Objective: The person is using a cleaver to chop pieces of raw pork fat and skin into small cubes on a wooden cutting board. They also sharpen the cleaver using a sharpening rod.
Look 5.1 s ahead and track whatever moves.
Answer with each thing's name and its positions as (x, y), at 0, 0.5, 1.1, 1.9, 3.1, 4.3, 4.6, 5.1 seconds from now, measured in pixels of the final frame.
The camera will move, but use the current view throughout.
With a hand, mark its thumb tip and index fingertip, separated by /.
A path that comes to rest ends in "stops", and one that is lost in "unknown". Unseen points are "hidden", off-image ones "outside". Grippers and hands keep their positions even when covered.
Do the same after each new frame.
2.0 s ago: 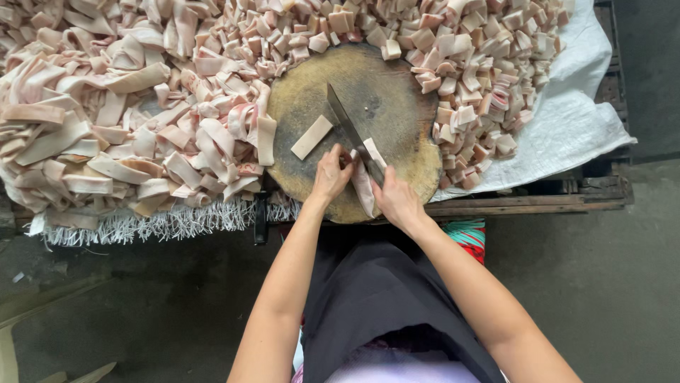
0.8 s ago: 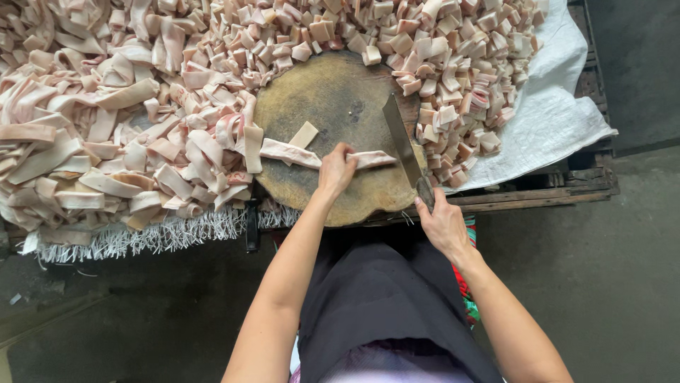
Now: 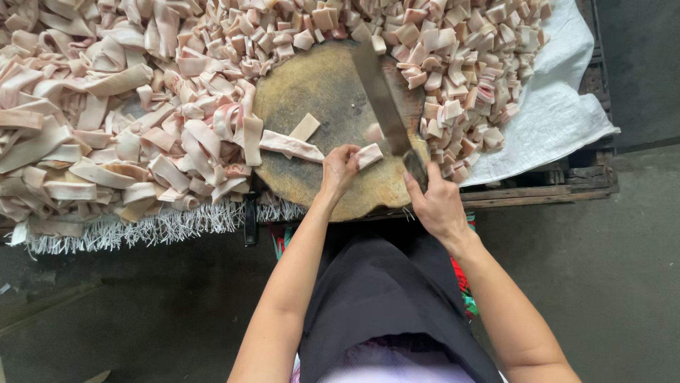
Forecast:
steel cleaver: (385, 106) (374, 137) (366, 160) (397, 71) (371, 94) (363, 128) (374, 141) (347, 85)
long pale pork fat strip: (321, 156) (311, 156) (296, 149) (357, 147) (355, 152) hidden hidden hidden
short rectangular pork skin piece: (304, 129) (304, 129) (304, 129) (304, 129) (304, 129) (296, 133) (324, 145) (325, 151)
left hand: (356, 156)/(356, 149) (357, 158)/(353, 151) (284, 159)/(274, 144) (337, 154)/(332, 145) (346, 152)/(343, 145) (292, 145)/(278, 133) (314, 157)/(322, 148) (319, 159)/(308, 144)
right hand: (408, 177)/(420, 168) (396, 186)/(405, 187) (398, 205)/(410, 199) (411, 165)/(424, 159) (391, 172)/(404, 162) (385, 192)/(394, 198) (395, 193)/(406, 191) (376, 170)/(387, 164)

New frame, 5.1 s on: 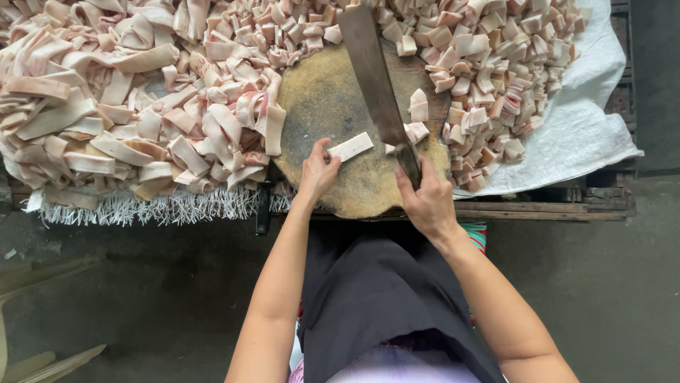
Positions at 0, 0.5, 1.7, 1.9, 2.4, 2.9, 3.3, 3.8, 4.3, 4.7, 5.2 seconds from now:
steel cleaver: (377, 85) (371, 100) (376, 140) (380, 136) (358, 93) (362, 76) (356, 126) (353, 171) (386, 137) stops
flat pale pork skin strip: (275, 130) (275, 130) (320, 133) (344, 149) (345, 152) (344, 153) (335, 159) hidden hidden hidden hidden
long red-streaked pork strip: hidden hidden hidden hidden hidden hidden hidden (266, 95) (308, 131) (306, 130) (306, 161)
left hand: (337, 157)/(327, 141) (335, 153)/(334, 147) (317, 145)/(316, 138) (335, 163)/(328, 146) (331, 159)/(328, 153) (334, 157)/(332, 155) (328, 155)/(328, 147) (265, 104)/(258, 97) (296, 148)/(301, 132) (282, 124)/(287, 119) (298, 164)/(303, 143)
right hand: (398, 172)/(409, 167) (393, 166)/(404, 164) (396, 192)/(408, 188) (398, 191)/(410, 194) (378, 173)/(390, 168) (381, 169)/(394, 167) (379, 183)/(390, 185) (384, 214)/(398, 211) (403, 193)/(417, 192) stops

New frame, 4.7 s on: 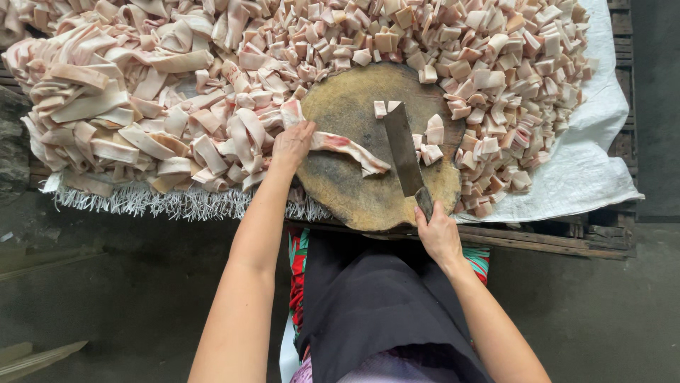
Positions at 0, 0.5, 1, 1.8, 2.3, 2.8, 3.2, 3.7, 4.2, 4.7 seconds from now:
steel cleaver: (406, 155) (405, 153) (384, 165) (394, 121) (379, 134) (372, 150) (363, 138) (381, 93) (369, 98) (366, 149)
long red-streaked pork strip: (327, 141) (324, 170) (322, 178) (319, 180) (324, 178) (322, 174) (321, 166) (315, 158) (307, 138) (305, 138)
left hand: (305, 133)/(310, 129) (317, 173)/(324, 153) (320, 174)/(320, 171) (320, 175)/(320, 170) (327, 176)/(328, 171) (334, 177)/(337, 172) (340, 173)/(338, 168) (342, 170)/(340, 166) (330, 167)/(329, 152) (294, 148)/(297, 128)
right hand: (416, 208)/(431, 209) (416, 206)/(431, 208) (405, 216)/(419, 214) (409, 177)/(422, 175) (399, 188)/(413, 183) (392, 195)/(405, 190) (383, 196)/(398, 191) (391, 180)/(403, 175) (389, 188)/(401, 182) (386, 201)/(399, 198)

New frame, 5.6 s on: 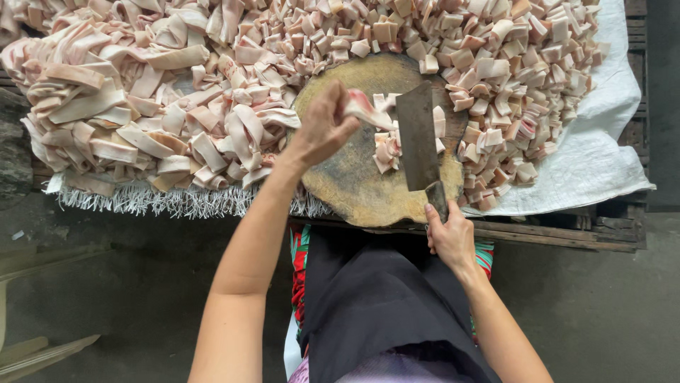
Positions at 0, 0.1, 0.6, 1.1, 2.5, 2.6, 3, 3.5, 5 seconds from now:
steel cleaver: (420, 144) (406, 148) (423, 146) (398, 80) (385, 127) (403, 101) (371, 140) (365, 150) (406, 144)
long red-streaked pork strip: (361, 109) (345, 100) (378, 138) (354, 160) (355, 161) (357, 163) (354, 162) (357, 166) hidden
left hand: (355, 120)/(345, 112) (344, 110)/(332, 103) (358, 153)/(364, 126) (327, 173)/(322, 162) (338, 167)/(334, 164) (340, 166)/(337, 163) (342, 166)/(339, 161) (348, 161)/(345, 159) (275, 122)/(274, 102)
right hand: (427, 207)/(432, 206) (418, 212)/(423, 213) (434, 201)/(441, 203) (408, 174)/(422, 168) (403, 182)/(417, 180) (416, 167)/(430, 170) (392, 187)/(406, 186) (384, 196)/(400, 192) (423, 199)/(436, 196)

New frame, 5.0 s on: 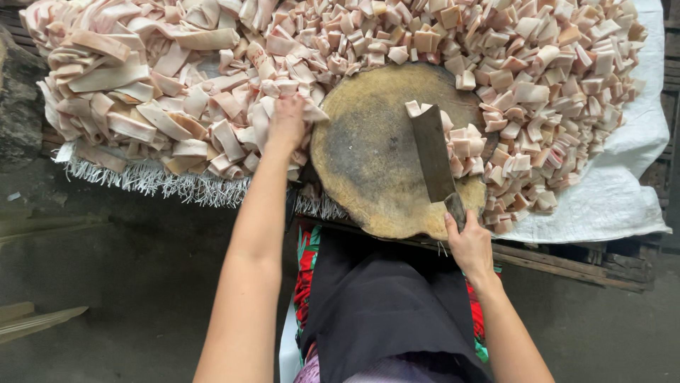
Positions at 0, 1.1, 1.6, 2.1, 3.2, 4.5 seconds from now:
steel cleaver: (435, 157) (452, 95) (444, 101) (419, 118) (399, 147) (431, 153)
thick white pork fat strip: (308, 110) (385, 166) (383, 168) (379, 170) (377, 167) hidden
left hand: (301, 119)/(302, 99) (352, 171)/(348, 165) (356, 170)/(355, 167) (359, 168)/(358, 165) (366, 165)/(365, 156) (362, 170)/(366, 167)
right hand: (446, 215)/(459, 213) (449, 189)/(460, 186) (448, 185)/(457, 184) (436, 189)/(447, 187) (415, 202)/(427, 201) (442, 208)/(457, 209)

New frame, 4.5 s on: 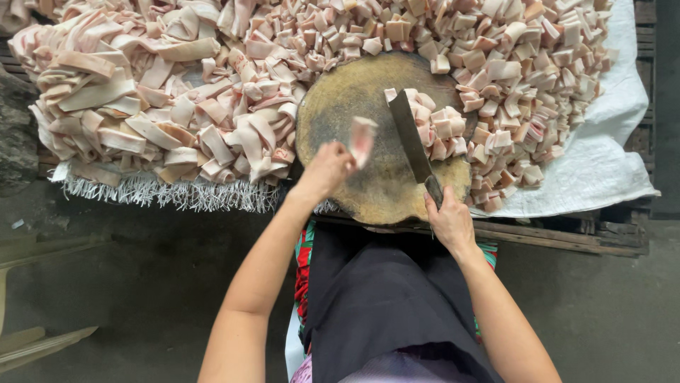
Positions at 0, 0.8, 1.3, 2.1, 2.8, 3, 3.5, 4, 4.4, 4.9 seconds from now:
steel cleaver: (411, 143) (401, 101) (392, 112) (366, 122) (356, 152) (367, 133) (376, 153) (407, 138) stops
pork strip with pink patch: (360, 141) (366, 158) (361, 163) (360, 164) (353, 168) (352, 168) hidden hidden hidden hidden
long curved pork skin strip: hidden hidden hidden (262, 133) (262, 133) (262, 133) (259, 133) (354, 159) (363, 169) (354, 158)
left hand: (347, 165)/(350, 161) (344, 160)/(343, 157) (344, 161)/(342, 158) (349, 161)/(346, 160) (346, 162)/(343, 161) (339, 159)/(340, 156) (256, 144)/(243, 143) (360, 179)/(358, 147) (340, 177)/(357, 154) (349, 154)/(341, 150)
right hand: (426, 195)/(441, 195) (419, 182)/(431, 175) (413, 181)/(425, 179) (383, 191)/(398, 186) (379, 197)/(393, 195) (388, 194)/(400, 193) (401, 203)/(415, 202) (422, 190)/(436, 192) (422, 189)/(437, 191) (421, 190)/(433, 188)

